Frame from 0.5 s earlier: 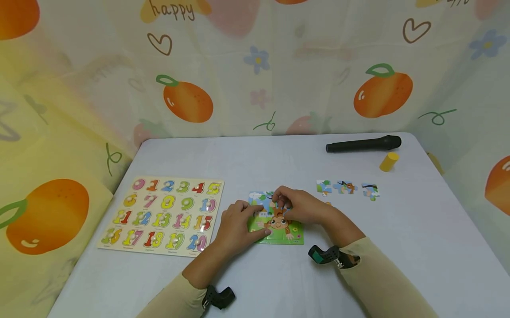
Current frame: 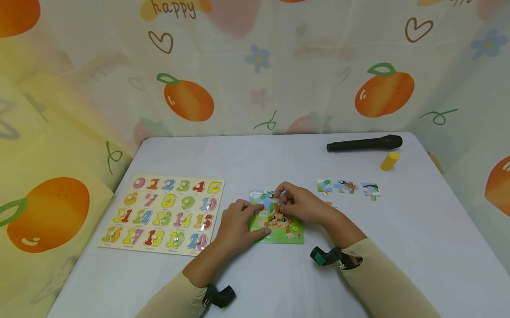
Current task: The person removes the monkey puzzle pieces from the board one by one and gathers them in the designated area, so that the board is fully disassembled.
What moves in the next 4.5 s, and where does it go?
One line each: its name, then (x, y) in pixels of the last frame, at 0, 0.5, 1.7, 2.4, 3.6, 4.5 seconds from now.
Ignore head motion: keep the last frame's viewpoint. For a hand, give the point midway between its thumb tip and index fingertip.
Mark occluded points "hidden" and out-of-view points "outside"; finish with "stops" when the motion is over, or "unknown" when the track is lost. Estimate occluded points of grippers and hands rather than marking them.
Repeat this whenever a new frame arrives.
jigsaw piece with left part of monkey face: (277, 215) (280, 213) (327, 210) (349, 211) (348, 210) hidden
left hand: (262, 218) (262, 218) (262, 218) (263, 218) (262, 217) (279, 218)
right hand: (273, 203) (278, 202) (326, 199) (345, 202) (341, 197) (302, 202)

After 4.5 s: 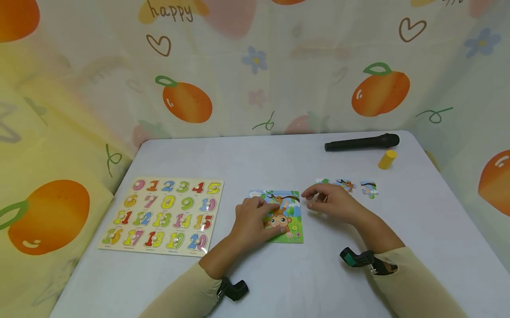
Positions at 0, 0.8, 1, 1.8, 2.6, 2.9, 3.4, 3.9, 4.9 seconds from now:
jigsaw piece with monkey ear and sky: (292, 215) (292, 215) (292, 215) (291, 212) (290, 212) (290, 211) (297, 211) (318, 211) (362, 209)
right hand: (300, 201) (282, 210) (282, 212) (285, 210) (281, 210) (282, 210) (294, 207) (312, 208) (357, 204)

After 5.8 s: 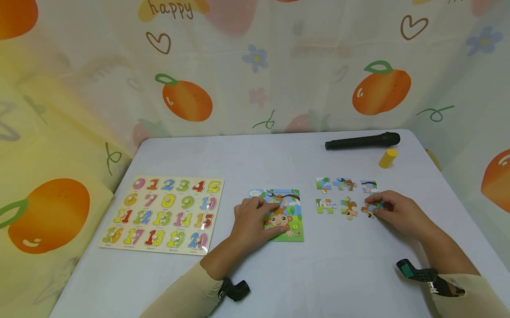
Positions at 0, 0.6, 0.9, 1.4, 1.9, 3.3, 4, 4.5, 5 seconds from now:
left hand: (278, 216) (272, 216) (263, 217) (255, 221) stops
right hand: (364, 206) (357, 204) (346, 203) (302, 203) (268, 214) (261, 221) (262, 219) (255, 220) (259, 215)

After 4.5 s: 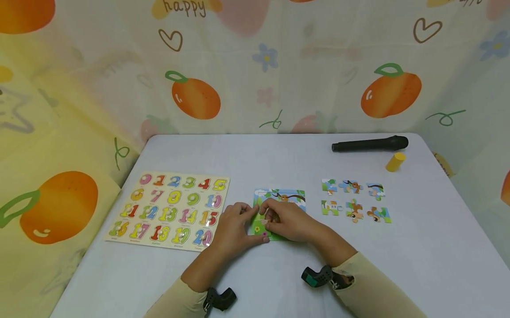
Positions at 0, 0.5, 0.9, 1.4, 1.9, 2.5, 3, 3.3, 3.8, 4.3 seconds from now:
green corner jigsaw piece with flowers: (261, 225) (265, 225) (281, 224) (303, 229) (324, 233) (336, 234) (336, 233) (337, 233) (335, 229) (335, 229)
right hand: (260, 219) (264, 215) (278, 214) (299, 219) (319, 225) (329, 223) (328, 222) (328, 222) (313, 218) (292, 213)

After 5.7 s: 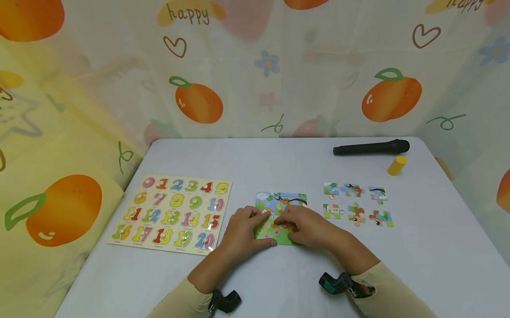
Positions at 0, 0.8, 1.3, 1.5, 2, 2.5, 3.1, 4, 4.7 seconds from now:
green jigsaw piece with monkey chin: (281, 236) (280, 235) (280, 234) (279, 233) (279, 232) (281, 230) (301, 228) (346, 236) (359, 241)
right hand: (279, 228) (280, 228) (280, 227) (278, 228) (275, 224) (276, 220) (296, 218) (339, 226) (354, 233)

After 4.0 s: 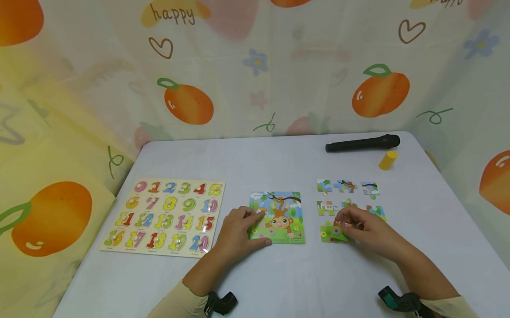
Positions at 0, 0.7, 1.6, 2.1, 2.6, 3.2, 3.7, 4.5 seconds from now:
green jigsaw piece with monkey chin: (339, 232) (352, 236) (351, 236) (345, 239) hidden hidden hidden hidden
left hand: (263, 226) (264, 226) (265, 227) (273, 228) stops
right hand: (332, 223) (347, 229) (347, 228) (327, 224) (302, 220) (279, 221) (279, 227) (281, 228)

